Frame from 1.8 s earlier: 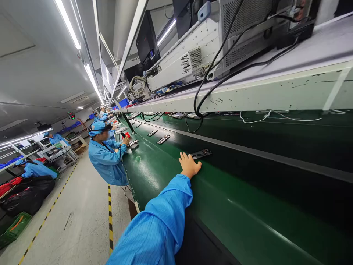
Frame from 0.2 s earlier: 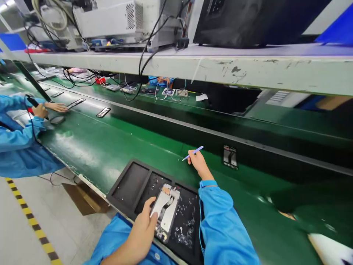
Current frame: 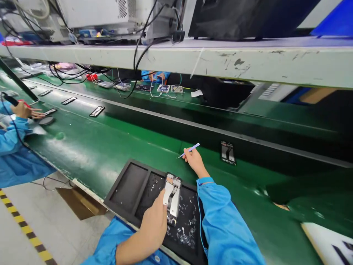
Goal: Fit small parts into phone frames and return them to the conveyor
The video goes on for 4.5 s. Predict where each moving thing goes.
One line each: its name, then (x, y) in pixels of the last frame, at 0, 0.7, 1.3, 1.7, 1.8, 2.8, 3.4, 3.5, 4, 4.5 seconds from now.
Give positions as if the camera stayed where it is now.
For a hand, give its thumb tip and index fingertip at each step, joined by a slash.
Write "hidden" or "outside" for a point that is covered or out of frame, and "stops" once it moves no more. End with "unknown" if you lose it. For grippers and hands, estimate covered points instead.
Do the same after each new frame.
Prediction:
purple tweezers: (189, 151) (188, 150) (195, 149) (194, 151) (195, 151) (187, 151) (187, 151) (187, 150) (184, 156) (179, 162)
left hand: (164, 207)/(165, 190) (174, 161)/(174, 163) (177, 152)/(176, 152) (177, 149)/(179, 149) (177, 149)/(179, 148) (172, 158)/(169, 159) (171, 233)/(169, 226) (171, 230)/(169, 225) (175, 225)/(186, 206) (173, 229)/(186, 203)
right hand: (183, 149)/(184, 151) (181, 149)/(184, 153) (184, 147)/(183, 150) (183, 150)/(185, 149) (183, 151)/(186, 150) (181, 150)/(184, 146) (179, 148)/(182, 151) (178, 146)/(180, 152) (177, 150)/(178, 162) (172, 160)/(176, 171)

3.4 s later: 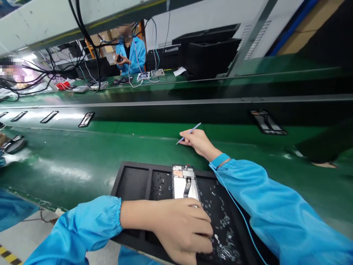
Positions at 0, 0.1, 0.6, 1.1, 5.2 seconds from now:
purple tweezers: (189, 133) (188, 132) (187, 139) (184, 150) (165, 197)
left hand: (204, 258)/(196, 244) (202, 254)/(197, 242) (205, 242)/(210, 207) (205, 250)/(209, 203) unknown
right hand: (178, 133)/(183, 136) (176, 131)/(181, 137) (176, 135)/(182, 150) (173, 149)/(182, 162) (158, 210)/(161, 216)

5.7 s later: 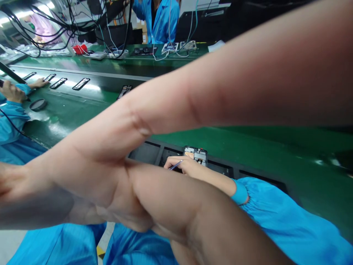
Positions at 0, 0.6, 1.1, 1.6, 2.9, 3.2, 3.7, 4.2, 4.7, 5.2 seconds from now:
purple tweezers: (175, 166) (197, 141) (207, 131) (210, 129) (229, 125) (215, 129) (208, 133) stops
right hand: (165, 174)/(166, 176) (189, 140)/(186, 137) (208, 125)/(207, 123) (211, 122)/(214, 130) (222, 121)/(230, 124) (206, 126)/(212, 127) (198, 131)/(207, 132) stops

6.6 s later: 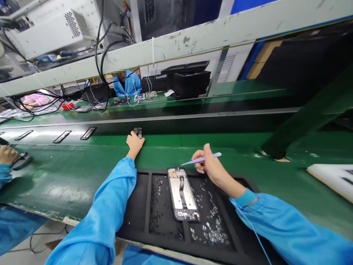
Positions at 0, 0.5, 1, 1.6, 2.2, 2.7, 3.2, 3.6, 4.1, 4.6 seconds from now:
phone frame with black ribbon cable: (182, 194) (182, 194) (182, 194) (182, 194) (197, 163) (201, 138) (212, 140) stops
phone frame with black ribbon cable: (137, 133) (148, 192) (149, 199) (149, 199) (149, 196) (168, 217) (180, 213) (182, 209) stops
purple tweezers: (201, 159) (197, 163) (196, 163) (208, 165) (204, 165) (208, 137) (215, 147) (222, 191) (221, 193) (222, 189)
left hand: (142, 136)/(135, 133) (147, 209)/(128, 185) (182, 178)/(182, 168) (184, 170)/(181, 170) (157, 211)/(141, 188) (175, 235)/(147, 234) (189, 233)/(174, 208) (202, 235)/(179, 210) (184, 242)/(176, 222) (194, 243)/(185, 219)
right hand: (203, 144)/(195, 161) (188, 154)/(191, 166) (186, 156)/(190, 166) (195, 159)/(193, 166) (196, 174)/(195, 168) (198, 143)/(202, 139) (215, 139)/(203, 145) (213, 190)/(209, 187) (212, 192)/(208, 192) (212, 187)/(205, 185)

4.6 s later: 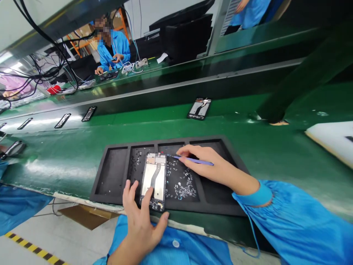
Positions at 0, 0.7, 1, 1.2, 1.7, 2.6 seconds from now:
phone frame with black ribbon cable: (154, 181) (160, 181) (163, 181) stops
purple tweezers: (192, 160) (197, 162) (200, 196) (206, 197) (213, 181) (176, 129)
left hand: (160, 209)/(152, 190) (155, 220)/(163, 190) (161, 219)/(174, 185) (160, 216)/(174, 186) (161, 216)/(174, 186) (161, 213)/(173, 185)
right hand: (182, 159)/(177, 157) (180, 163)/(182, 165) (190, 185)/(186, 178) (191, 183)/(190, 182) (193, 172)/(197, 180) (164, 132)/(170, 138)

